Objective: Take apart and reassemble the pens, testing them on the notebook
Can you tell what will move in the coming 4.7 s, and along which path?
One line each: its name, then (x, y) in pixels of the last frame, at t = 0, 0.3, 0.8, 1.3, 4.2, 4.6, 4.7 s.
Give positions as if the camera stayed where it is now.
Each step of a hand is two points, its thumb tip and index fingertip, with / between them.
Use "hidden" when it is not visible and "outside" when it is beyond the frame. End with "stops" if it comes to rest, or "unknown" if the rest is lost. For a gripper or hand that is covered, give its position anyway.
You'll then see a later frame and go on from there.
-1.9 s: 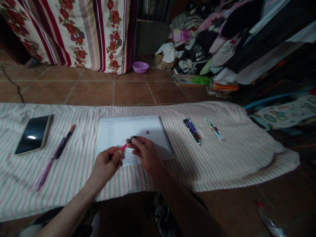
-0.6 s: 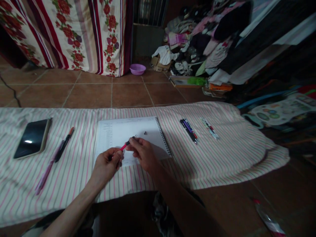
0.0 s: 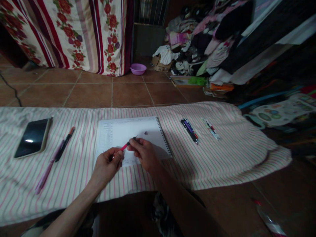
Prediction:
pink pen barrel: (121, 149) (121, 150) (121, 149) (120, 150) hidden (115, 154) (114, 155)

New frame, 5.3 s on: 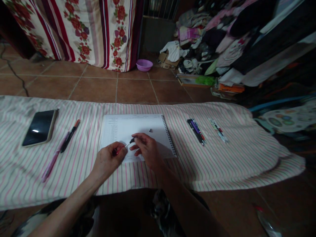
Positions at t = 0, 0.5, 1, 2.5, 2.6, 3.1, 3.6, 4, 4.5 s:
pink pen barrel: (117, 151) (116, 151) (116, 150) hidden hidden hidden (104, 154) stops
black pen grip section: (132, 140) (132, 139) (135, 138) (136, 137) (136, 137) (136, 138) (136, 138) (140, 137) (144, 137)
thin pen ink refill: (126, 145) (126, 145) (127, 144) (127, 142) (127, 142) (128, 142) (132, 141) (134, 140) (136, 140)
left hand: (126, 150)/(125, 152) (124, 148)/(122, 152) (122, 149)/(120, 153) (122, 146)/(122, 146) (122, 146)/(123, 145) (129, 146)/(127, 141) (132, 142)/(131, 141) stops
right hand: (134, 138)/(132, 136) (133, 142)/(130, 136) (136, 141)/(133, 134) (138, 139)/(134, 134) (138, 139)/(134, 134) (138, 140)/(133, 135) (138, 140)/(134, 136) (142, 139)/(137, 135) (146, 139)/(142, 134)

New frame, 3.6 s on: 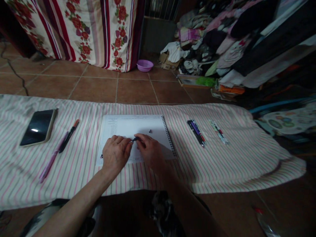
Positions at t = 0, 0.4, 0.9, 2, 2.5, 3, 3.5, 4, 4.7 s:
pink pen barrel: (102, 156) (102, 156) (102, 156) (102, 156) (102, 156) (102, 156) hidden hidden (114, 150)
black pen grip section: (135, 139) (140, 138) (143, 138) (137, 142) (143, 140) (159, 134) (157, 134) (156, 134) hidden
left hand: (132, 143)/(131, 142) (132, 143)/(131, 142) (132, 143)/(131, 141) (135, 145)/(135, 142) (139, 145)/(139, 142) (133, 141)/(135, 138) (125, 139)/(129, 137) (122, 142)/(125, 139) (117, 152)/(117, 145)
right hand: (138, 140)/(133, 136) (142, 140)/(137, 135) (146, 140)/(142, 135) (140, 144)/(135, 137) (145, 142)/(144, 137) (161, 135)/(160, 134) (159, 136)/(160, 136) (157, 137)/(159, 135) (141, 140)/(139, 137)

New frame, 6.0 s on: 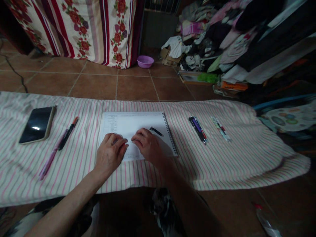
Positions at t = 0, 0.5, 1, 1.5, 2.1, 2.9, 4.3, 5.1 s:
right hand: (133, 141)/(132, 141) (133, 142)/(132, 142) (133, 143)/(130, 140) (133, 142)/(132, 143) (137, 140)/(135, 142) (143, 140)/(141, 139) (145, 140)/(143, 141) (151, 124)/(149, 125)

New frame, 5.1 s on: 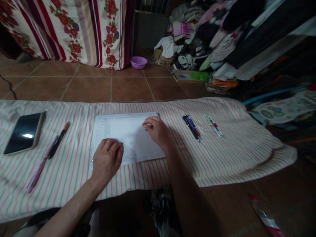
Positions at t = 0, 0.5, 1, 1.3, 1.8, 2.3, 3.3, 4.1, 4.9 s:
thin pen ink refill: (128, 144) (128, 144) (128, 144) (128, 144) (126, 145) (123, 147) (123, 144) (136, 140) (120, 149)
left hand: (123, 148)/(123, 147) (122, 148)/(123, 147) (123, 148)/(123, 147) (123, 148)/(123, 146) (122, 148)/(122, 147) (123, 150)/(122, 145) (107, 152)/(108, 149) (108, 152)/(108, 149) (111, 153)/(112, 149)
right hand: (145, 125)/(143, 126) (151, 124)/(150, 125) (153, 125)/(150, 125) (154, 122)/(151, 121) (124, 148)/(124, 143) (125, 146)/(124, 146) (131, 141)/(130, 142) (134, 140)/(134, 139) (119, 152)/(116, 149)

